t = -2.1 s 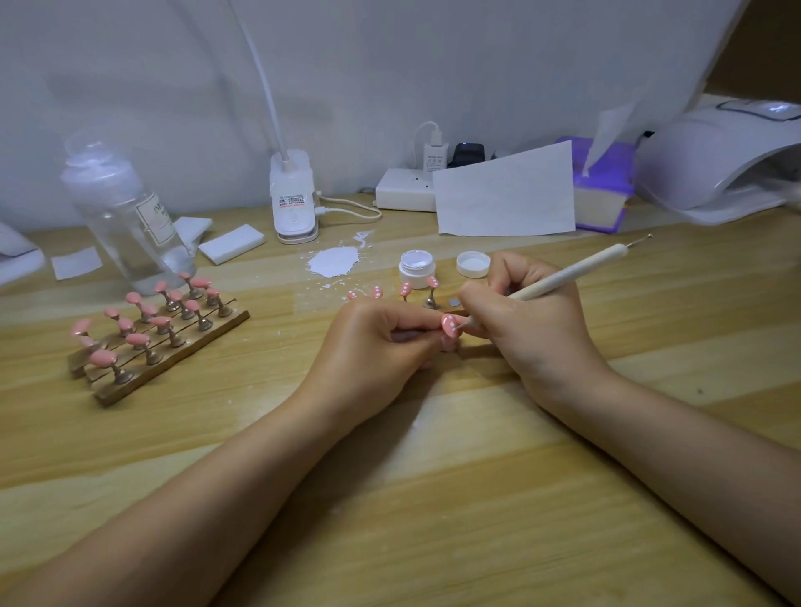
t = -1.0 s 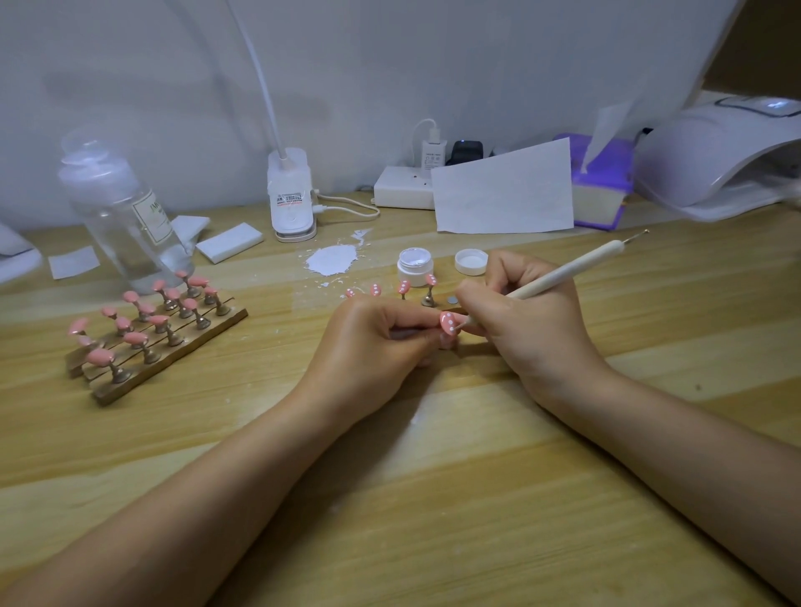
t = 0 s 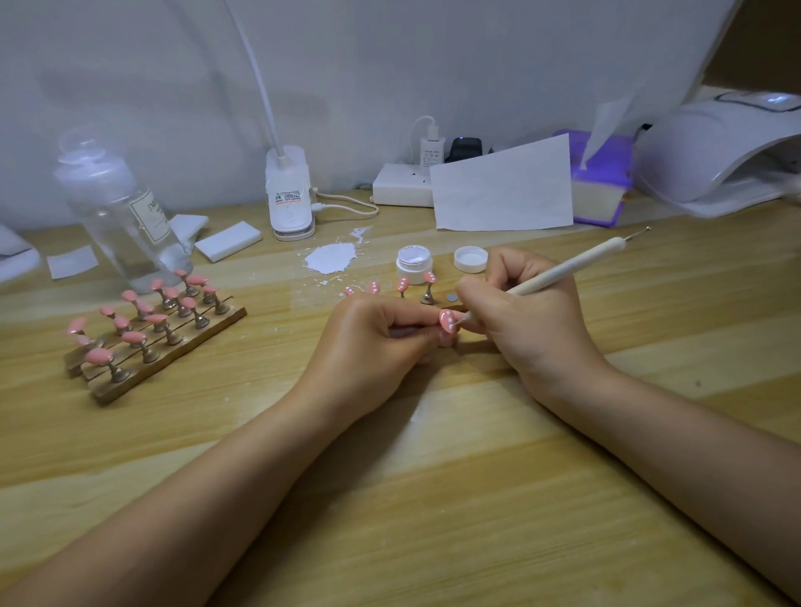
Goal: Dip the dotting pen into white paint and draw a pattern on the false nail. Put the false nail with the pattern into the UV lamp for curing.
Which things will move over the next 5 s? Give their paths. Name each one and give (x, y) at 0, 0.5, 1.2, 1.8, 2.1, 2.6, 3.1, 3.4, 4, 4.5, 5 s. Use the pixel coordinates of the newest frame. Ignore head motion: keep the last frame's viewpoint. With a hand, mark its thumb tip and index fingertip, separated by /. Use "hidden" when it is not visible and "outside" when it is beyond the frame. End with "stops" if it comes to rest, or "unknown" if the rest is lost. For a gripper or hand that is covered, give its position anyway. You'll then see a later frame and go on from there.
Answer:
white dotting pen: (553, 275) (553, 275) (554, 273) (557, 273) (553, 272) (592, 275) (543, 323) (569, 293) (527, 296) (537, 296) (513, 298)
pink false nail on metal stand: (448, 323) (448, 322) (449, 322) (450, 324) (450, 324) (453, 315) (443, 298) (456, 282) (453, 281) (454, 282) (462, 270)
wooden nail holder strip: (436, 304) (436, 304) (436, 304) (436, 304) (436, 304) (436, 304) (436, 304) (436, 304) (436, 304) (406, 311) (411, 297)
left hand: (452, 329)/(471, 303) (452, 329)/(471, 303) (453, 329)/(464, 321) (457, 325)/(466, 318) (459, 326)/(470, 315) (461, 322)/(473, 310) (455, 311)/(464, 284) (443, 283)/(448, 268) (338, 279)/(336, 219) (397, 317)/(365, 234) (392, 304)/(374, 239)
right hand: (453, 281)/(495, 307) (453, 281)/(499, 303) (448, 275)/(498, 297) (457, 268)/(502, 291) (453, 273)/(496, 292) (508, 198)/(489, 255) (434, 314)/(483, 278) (455, 270)/(510, 252) (443, 283)/(475, 265) (530, 270)/(514, 249) (513, 263)/(480, 235)

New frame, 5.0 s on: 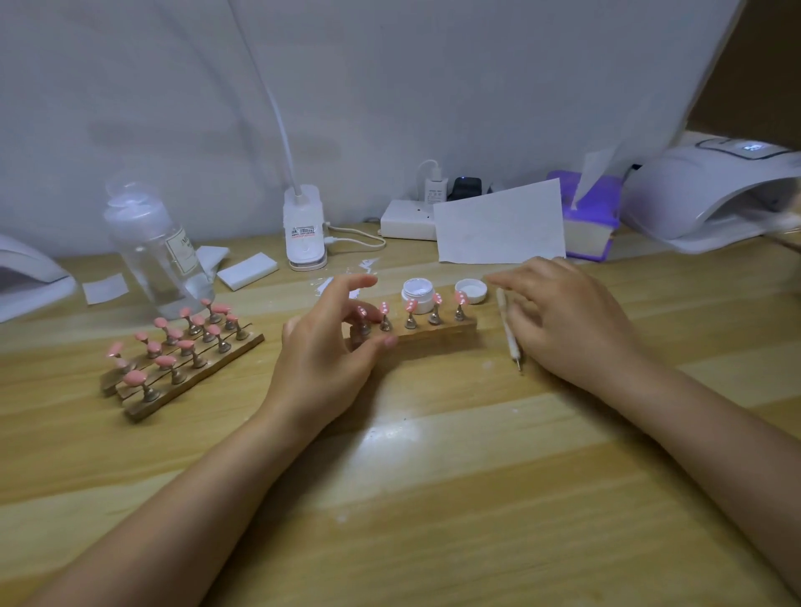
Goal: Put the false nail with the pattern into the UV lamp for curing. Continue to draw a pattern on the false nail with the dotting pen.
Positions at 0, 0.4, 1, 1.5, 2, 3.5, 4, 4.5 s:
pink false nail on metal stand: (461, 304) (495, 296) (794, 241) outside hidden hidden hidden hidden
wooden nail holder strip: (414, 328) (439, 319) (743, 247) (795, 231) (740, 232) hidden hidden hidden
left hand: (398, 333)/(382, 276) (417, 334)/(395, 260) (554, 282)/(574, 244) (712, 254)/(727, 242) (686, 249)/(717, 227) (634, 259)/(630, 295) unknown
right hand: (508, 297)/(478, 271) (490, 325)/(480, 304) (785, 257)/(798, 245) outside (737, 233)/(738, 243) (638, 56)/(616, 81) unknown

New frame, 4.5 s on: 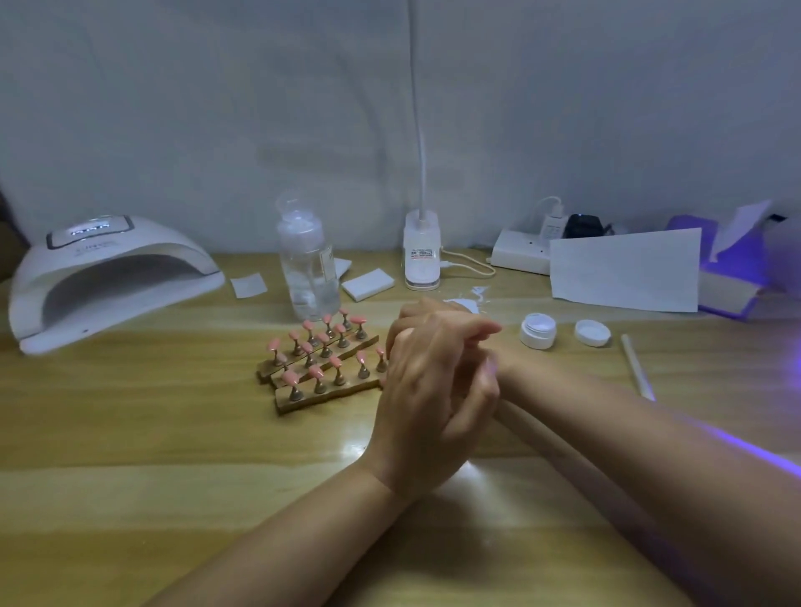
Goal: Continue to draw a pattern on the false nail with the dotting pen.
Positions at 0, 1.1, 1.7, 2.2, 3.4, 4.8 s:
white dotting pen: (637, 368) (637, 368) (724, 303) (711, 335) (706, 338) (594, 288)
wooden nail holder strip: hidden (559, 396) (544, 384) (577, 376) stops
pink false nail on metal stand: (370, 336) (370, 336) (370, 336) (560, 366) (575, 401) (566, 400)
left hand: (488, 351)/(498, 321) (524, 403)/(503, 332) (506, 372)/(498, 357) (602, 375)/(586, 359) (593, 403)/(604, 401) (569, 402)/(587, 412)

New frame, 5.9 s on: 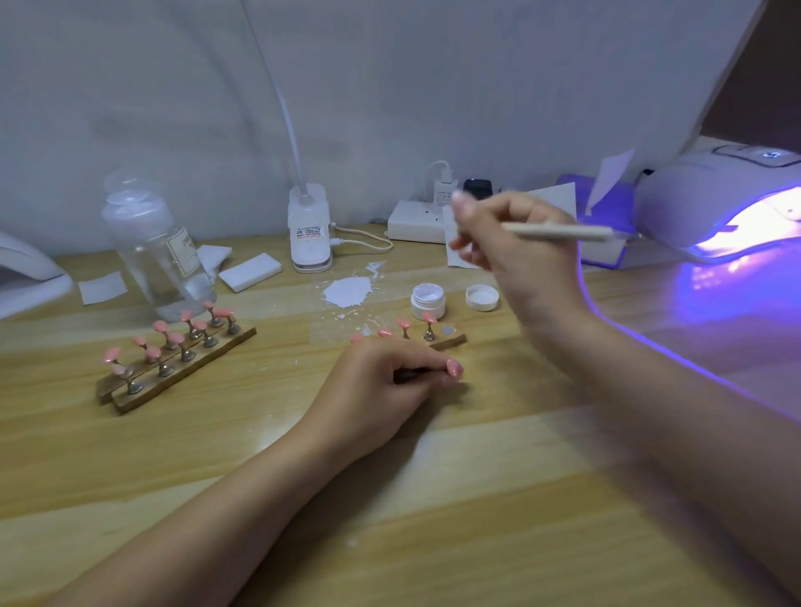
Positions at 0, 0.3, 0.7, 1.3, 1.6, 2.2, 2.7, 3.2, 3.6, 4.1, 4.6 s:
white dotting pen: (548, 232) (558, 312) (544, 313) stops
right hand: (455, 186)/(463, 224) (445, 303)/(497, 337) (444, 332)/(483, 345) (442, 332)/(481, 345) (442, 333)/(481, 347) (441, 332)/(477, 346) (443, 333)/(477, 346) (439, 332)/(477, 347) (441, 326)/(484, 343) (442, 332)/(480, 356) (444, 334)/(480, 353)

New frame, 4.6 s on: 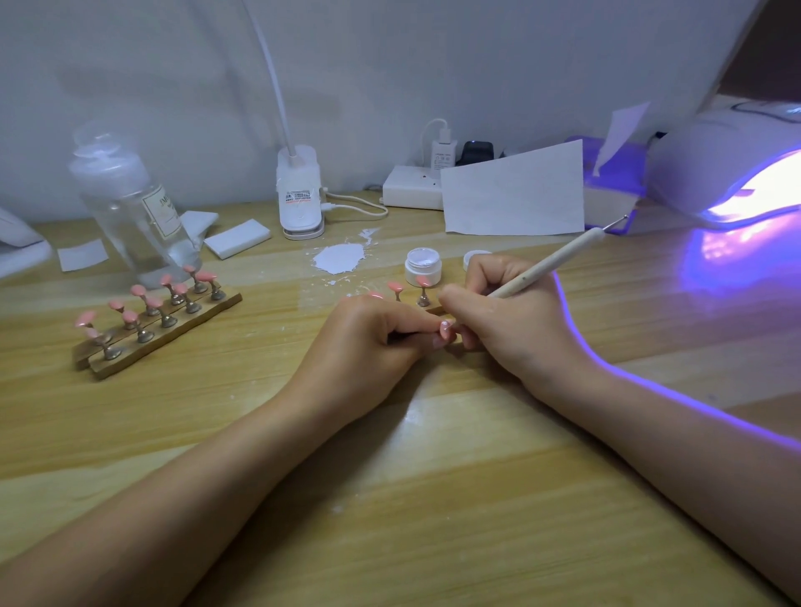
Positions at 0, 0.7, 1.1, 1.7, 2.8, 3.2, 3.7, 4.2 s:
white dotting pen: (541, 269) (543, 267) (541, 268) (541, 269) (541, 268) (541, 267) (563, 216) (447, 198)
right hand: (438, 296)/(476, 312) (438, 294)/(479, 312) (436, 296)/(476, 314) (436, 295)/(476, 313) (437, 295)/(476, 315) (438, 293)/(478, 315) (457, 200)/(491, 209) (415, 224)/(435, 233)

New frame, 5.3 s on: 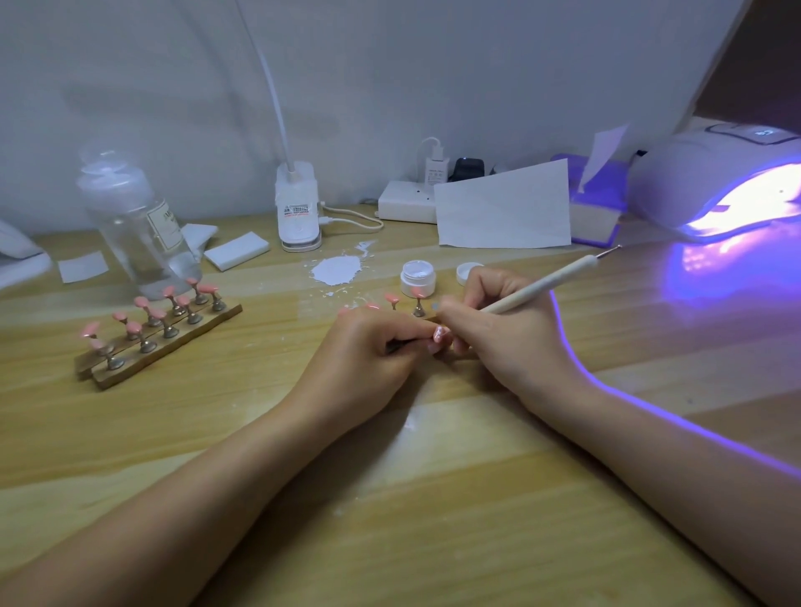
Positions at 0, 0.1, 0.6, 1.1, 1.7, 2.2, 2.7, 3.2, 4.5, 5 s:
right hand: (433, 308)/(472, 328) (433, 307)/(468, 328) (433, 309)/(467, 329) (434, 309)/(466, 329) (434, 307)/(469, 326) (433, 309)/(467, 329) (433, 307)/(466, 329) (433, 309)/(467, 329) (439, 310)/(471, 327) (437, 291)/(471, 318)

